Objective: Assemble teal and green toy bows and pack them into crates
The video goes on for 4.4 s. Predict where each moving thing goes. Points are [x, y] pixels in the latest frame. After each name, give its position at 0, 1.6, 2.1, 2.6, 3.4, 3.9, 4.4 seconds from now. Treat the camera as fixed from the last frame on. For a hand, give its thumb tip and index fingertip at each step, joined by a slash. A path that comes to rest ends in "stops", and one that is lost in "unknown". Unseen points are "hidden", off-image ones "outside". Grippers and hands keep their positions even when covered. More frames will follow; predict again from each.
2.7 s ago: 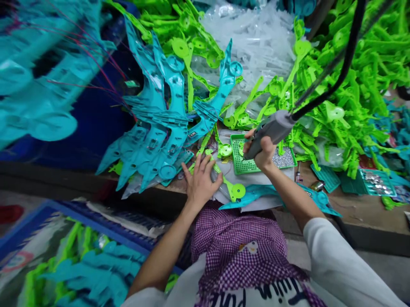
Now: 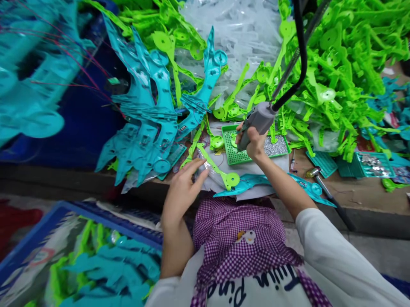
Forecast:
gray electric screwdriver: [256, 125] [265, 169] [223, 176] [246, 171] [280, 125] [272, 65] [272, 65]
teal toy bow half: [272, 182] [272, 182] [272, 182] [272, 182] [272, 182] [272, 182] [286, 180]
green plastic arm with disc: [217, 169] [212, 162] [210, 159] [208, 156] [213, 163] [213, 161] [218, 166]
left hand: [207, 170]/[207, 162] [229, 174]/[229, 175] unknown
right hand: [247, 127]/[238, 133] [255, 189]/[233, 173] [209, 201]/[212, 185] [228, 190]/[223, 174] [271, 135]/[262, 137] unknown

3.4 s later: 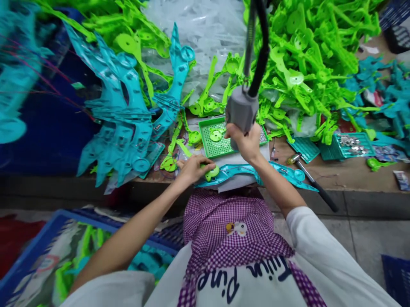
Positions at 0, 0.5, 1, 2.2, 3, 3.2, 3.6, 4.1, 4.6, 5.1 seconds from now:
gray electric screwdriver: [242, 113] [213, 50] stops
teal toy bow half: [256, 173] [256, 173] [263, 169] [268, 169] [265, 172] stops
green plastic arm with disc: [192, 159] [193, 156] [201, 160] stops
thin LED wires with small switch: hidden hidden hidden [287, 169] [275, 160] [275, 159] [273, 159] [275, 158] stops
left hand: [217, 164]/[213, 166] [215, 162]/[209, 165] [255, 157]/[255, 154] [268, 172]/[271, 165] [275, 161]/[275, 162] [275, 157]/[274, 160] [276, 154]/[270, 162] [282, 154]/[271, 163] stops

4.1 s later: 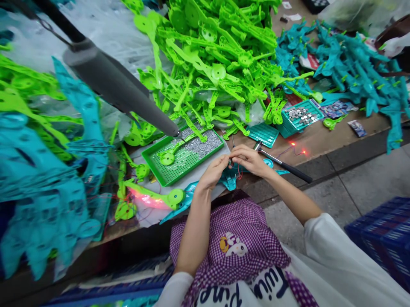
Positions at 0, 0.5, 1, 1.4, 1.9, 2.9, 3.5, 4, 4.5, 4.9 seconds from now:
left hand: [232, 155]/[231, 165] [234, 152]/[232, 162] [234, 154]/[231, 163] [232, 156]/[233, 161] [235, 159]/[233, 161] [236, 159]/[233, 162] [235, 158]/[233, 162] [236, 159]/[234, 162] [231, 157]/[231, 158] [227, 156]/[226, 158]
right hand: [233, 160]/[227, 159] [234, 160]/[233, 158] [234, 161]/[234, 160] [236, 159]/[234, 158] [235, 161]/[234, 159] [236, 161]/[235, 161] [236, 162]/[235, 161] [236, 162]/[237, 161] [256, 154]/[252, 154] [238, 171]/[238, 164]

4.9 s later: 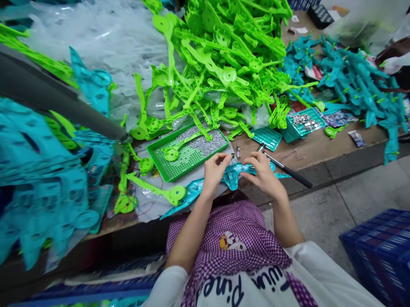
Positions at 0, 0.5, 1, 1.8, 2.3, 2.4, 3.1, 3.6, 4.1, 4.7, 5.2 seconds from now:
thin LED wires with small switch: [233, 156] [235, 160] [238, 162] [236, 163] [235, 166] [235, 167] [237, 168] [235, 167] [235, 168] hidden hidden
left hand: [232, 156]/[231, 158] [236, 166]/[233, 162] [237, 166]/[235, 165] [239, 165]/[233, 166] [238, 172]/[230, 167] [238, 172]/[230, 167] [211, 207]/[212, 202] [197, 215]/[201, 210] [199, 211]/[200, 208] [217, 147]/[216, 143] [204, 182]/[204, 179]
right hand: [241, 171]/[241, 165] [235, 162]/[237, 164] [240, 162]/[239, 163] [237, 165]/[233, 165] [239, 168]/[235, 169] [239, 168]/[236, 169] [236, 165]/[236, 167] [235, 166]/[236, 169] [235, 167]/[234, 170] [295, 157]/[289, 154] [293, 159]/[290, 158]

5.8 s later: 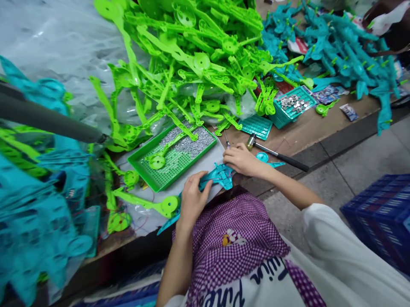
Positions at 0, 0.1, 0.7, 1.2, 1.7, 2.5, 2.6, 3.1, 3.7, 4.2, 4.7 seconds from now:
green plastic arm with disc: hidden hidden hidden hidden hidden hidden hidden hidden hidden [263, 36] [327, 20]
small black-handled hammer: [277, 155] [277, 155] [277, 155] [277, 155] [279, 149] [281, 142] stops
left hand: [212, 181]/[209, 173] [212, 181]/[210, 174] [221, 179]/[224, 173] [299, 157]/[297, 143] [266, 130]/[259, 131] [207, 213]/[209, 208] [206, 208]/[208, 204] [215, 192]/[216, 190] [217, 156]/[215, 158] [230, 171]/[229, 173] [231, 179]/[232, 180]
right hand: [228, 164]/[225, 166] [227, 162]/[224, 166] [283, 137]/[285, 139] [295, 136]/[292, 140] [291, 157]/[287, 153] [271, 117]/[268, 117] [270, 118]/[269, 114] [228, 97]/[226, 100] [250, 73]/[248, 72] [265, 48]/[261, 36] [319, 51]/[314, 40]

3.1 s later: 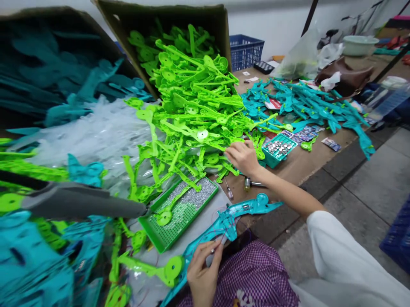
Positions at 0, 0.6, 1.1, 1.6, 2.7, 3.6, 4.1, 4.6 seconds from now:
green plastic arm with disc: hidden hidden [243, 110] [281, 102] [260, 187] [264, 187] [257, 182] [260, 182]
small black-handled hammer: [263, 185] [263, 185] [263, 185] [263, 185] [263, 185] [315, 180] [309, 174] [309, 174]
left hand: [220, 245]/[221, 243] [218, 207]/[217, 208] [232, 219]/[232, 220] [234, 228]/[236, 228] [263, 206]/[264, 203] [255, 211]/[261, 212] [256, 210]/[256, 200] [249, 212]/[250, 206]
right hand: [224, 153]/[223, 154] [239, 130]/[238, 128] [246, 117]/[241, 110] [281, 118]/[277, 110] [266, 198]/[268, 196] [315, 182]/[315, 182] [265, 203]/[257, 188] [264, 205]/[260, 194]

